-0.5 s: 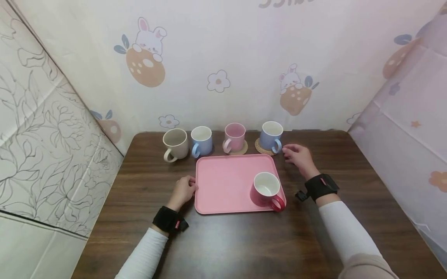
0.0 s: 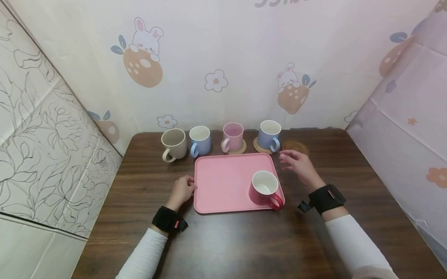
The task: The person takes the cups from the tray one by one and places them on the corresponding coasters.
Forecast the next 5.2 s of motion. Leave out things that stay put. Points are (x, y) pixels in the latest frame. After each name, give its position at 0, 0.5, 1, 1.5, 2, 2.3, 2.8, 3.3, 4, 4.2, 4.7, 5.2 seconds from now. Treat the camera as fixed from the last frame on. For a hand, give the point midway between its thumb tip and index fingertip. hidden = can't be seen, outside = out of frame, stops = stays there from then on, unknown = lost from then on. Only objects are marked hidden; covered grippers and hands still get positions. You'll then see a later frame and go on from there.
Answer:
red mug: (264, 188) (264, 188) (264, 188) (263, 188) (264, 187) (264, 187) (268, 180) (281, 159) (300, 139) stops
right hand: (288, 154) (286, 177) (285, 186) (284, 194) (283, 198) (283, 199) (288, 191) (300, 171) (316, 147) (317, 145) (317, 145) (314, 147)

